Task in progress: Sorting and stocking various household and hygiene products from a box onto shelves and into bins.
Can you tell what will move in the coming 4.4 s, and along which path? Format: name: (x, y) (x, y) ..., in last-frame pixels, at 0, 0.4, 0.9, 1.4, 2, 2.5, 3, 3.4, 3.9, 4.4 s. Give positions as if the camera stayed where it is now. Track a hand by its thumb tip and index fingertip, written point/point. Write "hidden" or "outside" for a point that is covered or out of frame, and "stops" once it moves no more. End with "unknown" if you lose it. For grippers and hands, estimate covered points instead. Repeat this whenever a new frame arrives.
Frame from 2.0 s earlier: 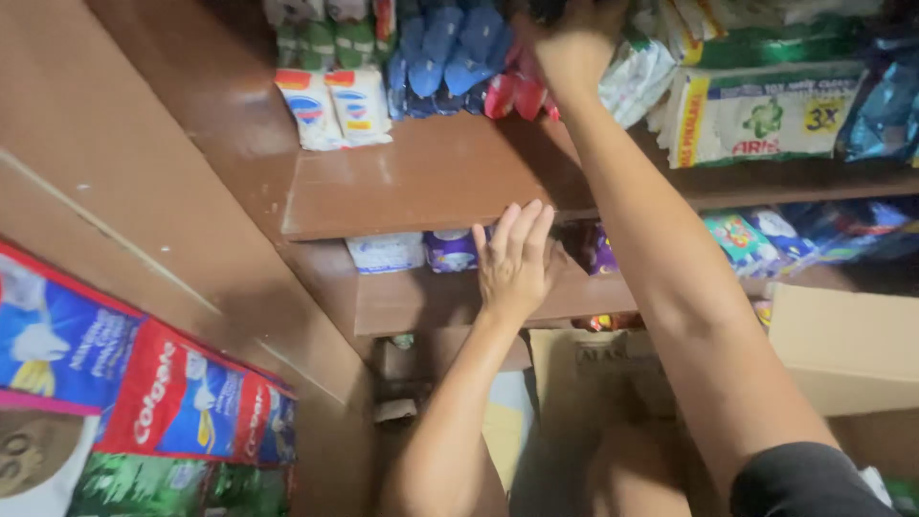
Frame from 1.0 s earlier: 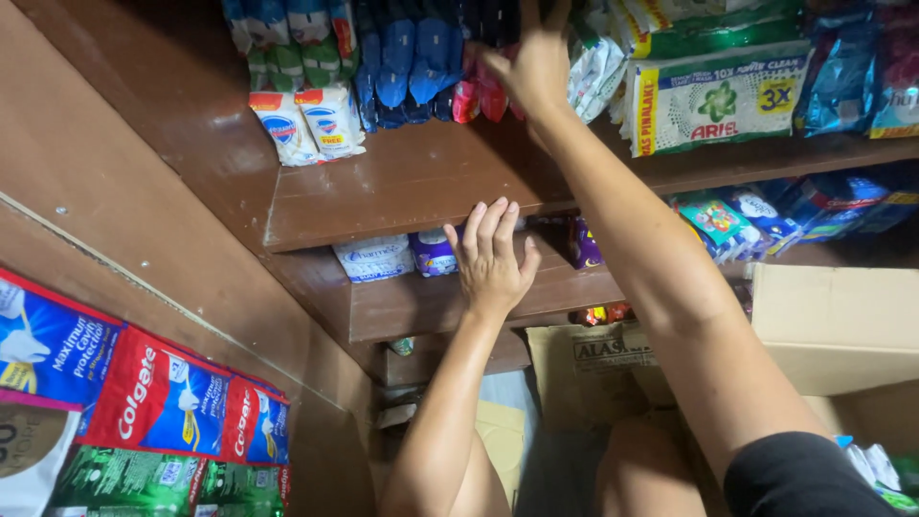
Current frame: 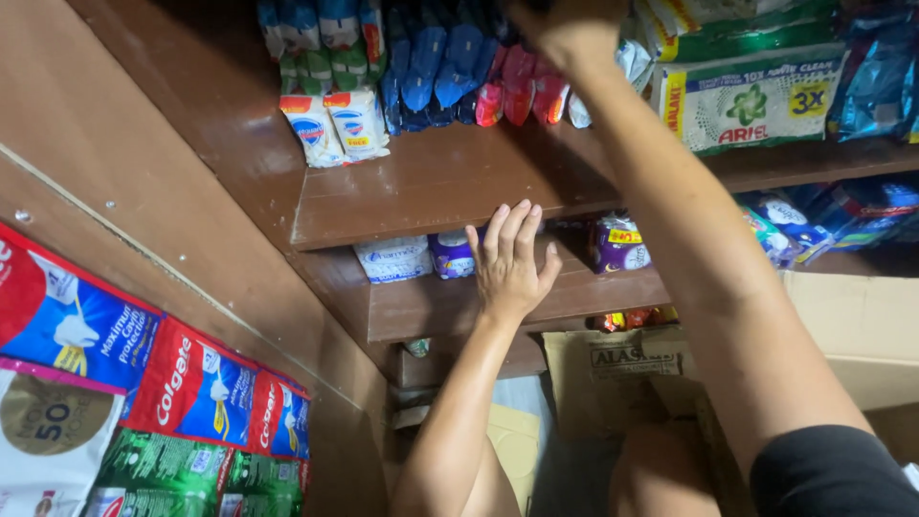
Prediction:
pink sachet strip: hidden hidden hidden (810, 475) (810, 475) (834, 479) (832, 478) (852, 439) (796, 385) (659, 303)
left hand: (552, 245)/(536, 208) (556, 248)/(537, 207) (510, 255)/(487, 214) (679, 403)/(677, 365) (703, 473)/(718, 447) (703, 477)/(716, 450) (699, 480)/(712, 451) (698, 483)/(708, 450) (710, 460)/(714, 407) (632, 374)/(636, 353)
right hand: (504, 10)/outside (509, 25)/outside (551, 223)/(554, 181) (768, 389)/(761, 380) outside/(763, 494) outside outside (772, 437)/(774, 455) (800, 370)/(778, 378) (713, 247)/(690, 235)

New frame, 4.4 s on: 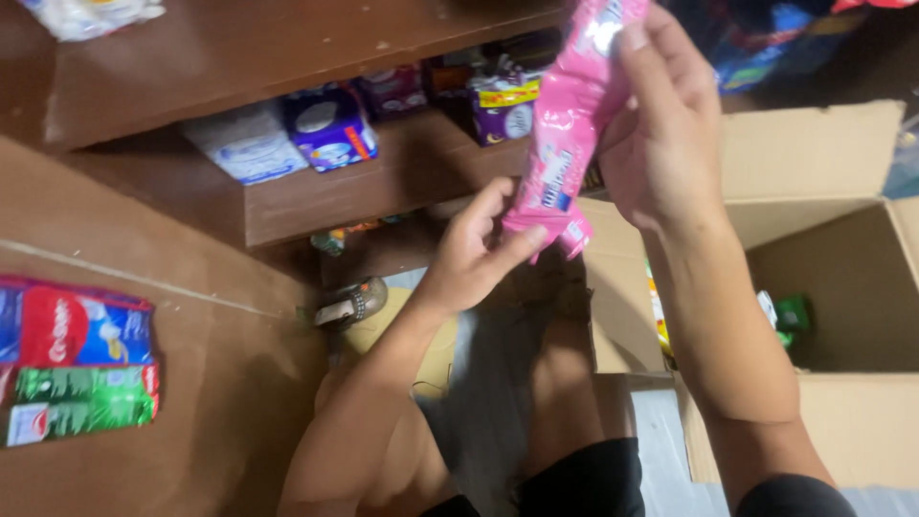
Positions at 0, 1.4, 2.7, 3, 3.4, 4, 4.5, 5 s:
pink sachet strip: (567, 129) (441, 201) (408, 142) (433, 160) (440, 177) (411, 153) (400, 151) (371, 160)
left hand: (535, 224)/(543, 200) (414, 193)/(417, 187) (422, 147)/(373, 98) (441, 160)/(409, 104) (442, 182)/(445, 155) (400, 152)/(411, 121) (395, 151)/(390, 119) (313, 146)/(336, 119)
right hand: (638, 31)/(611, 17) (453, 231)/(455, 203) (441, 189)/(434, 191) (451, 150)/(429, 160) (458, 137)/(427, 122) (420, 169)/(418, 89) (431, 198)/(426, 85) (437, 202)/(425, 207)

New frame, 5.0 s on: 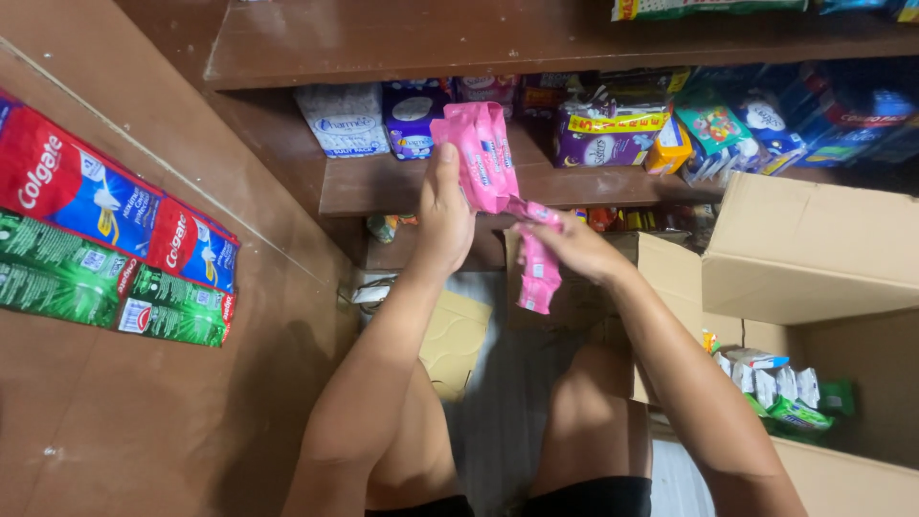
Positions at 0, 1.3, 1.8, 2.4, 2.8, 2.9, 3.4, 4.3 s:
pink sachet strip: (491, 175) (555, 201) (548, 203) (557, 199) (564, 195) (554, 188) (516, 172) (504, 135)
left hand: (443, 149)/(468, 130) (533, 188)/(555, 173) (518, 179)/(558, 177) (520, 187)/(561, 180) (545, 204)/(558, 179) (544, 204)/(554, 176) (468, 173)/(525, 144) (445, 144)/(520, 113)
right hand: (529, 227)/(515, 228) (599, 158)/(583, 126) (590, 160)/(574, 145) (608, 185)/(602, 181) (602, 175)/(590, 143) (580, 199)/(584, 139) (507, 243)/(565, 121) (470, 193)/(539, 107)

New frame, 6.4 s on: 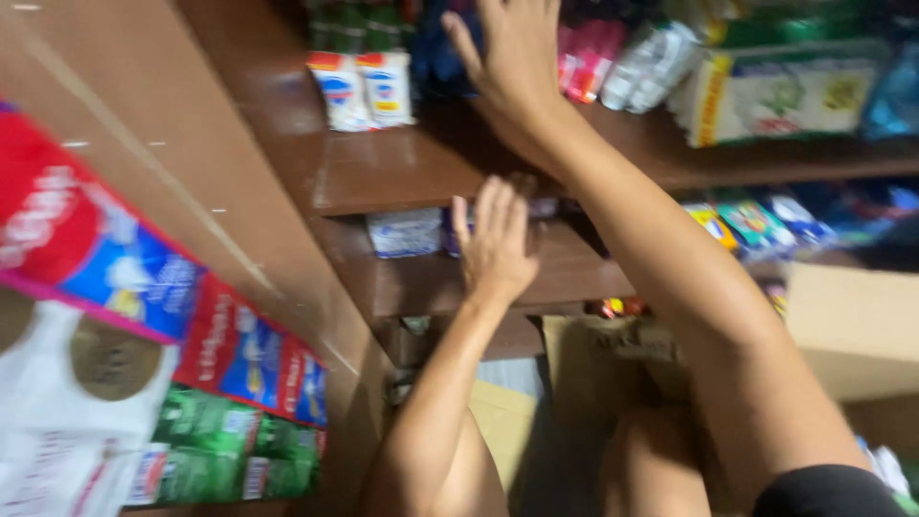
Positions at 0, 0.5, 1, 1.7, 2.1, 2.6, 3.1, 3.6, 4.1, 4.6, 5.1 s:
orange soap packet: hidden hidden (679, 351) (683, 363) (683, 360) (743, 344) outside hidden hidden hidden hidden
left hand: (536, 229)/(520, 196) (606, 291)/(608, 230) (647, 418)/(672, 382) (646, 436)/(673, 396) (653, 437)/(672, 394) (703, 379)/(683, 322) outside unknown

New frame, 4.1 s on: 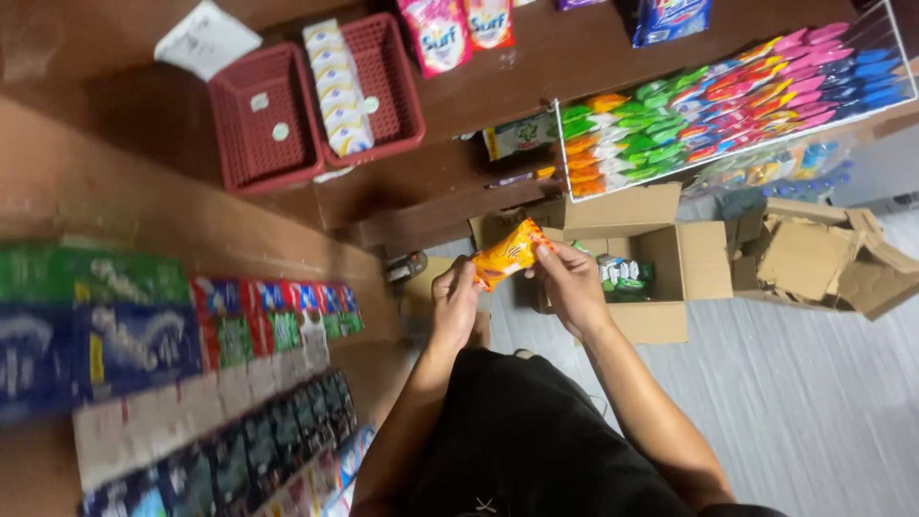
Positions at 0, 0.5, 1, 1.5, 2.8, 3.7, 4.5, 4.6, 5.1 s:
orange soap packet: (510, 254) (551, 227) (534, 177) (417, 61) (411, 84) outside stops
left hand: (471, 263)/(487, 265) (520, 209)/(531, 203) (541, 148)/(541, 121) (428, 7)/outside (417, 19)/outside (673, 249)/(692, 205) (670, 249)/(673, 232) (660, 248)/(662, 234) (622, 252)/(618, 247)
right hand: (542, 249)/(529, 238) (592, 200)/(577, 198) (593, 175)/(588, 160) (568, 179)/(563, 170) (563, 195)/(559, 184) (676, 254)/(679, 240) (670, 258)/(674, 248) (656, 259)/(661, 249) (634, 258)/(644, 250)

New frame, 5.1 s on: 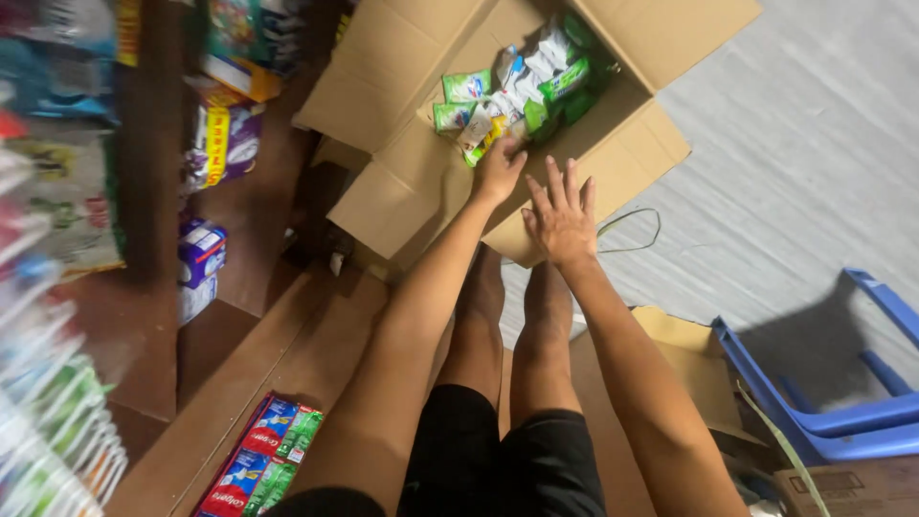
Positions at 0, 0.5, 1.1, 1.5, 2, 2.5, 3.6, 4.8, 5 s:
white soap packet: (503, 112) (505, 102) (507, 106) (480, 176) (475, 488) outside outside hidden hidden
left hand: (525, 153)/(516, 141) (524, 112)/(513, 105) (511, 109)/(507, 112) (474, 195)/(476, 187) (455, 495)/(459, 454) outside outside outside outside
right hand: (524, 212)/(532, 173) (525, 210)/(526, 171) (522, 215)/(523, 175) (516, 231)/(522, 194) (520, 468)/(497, 437) outside outside outside outside

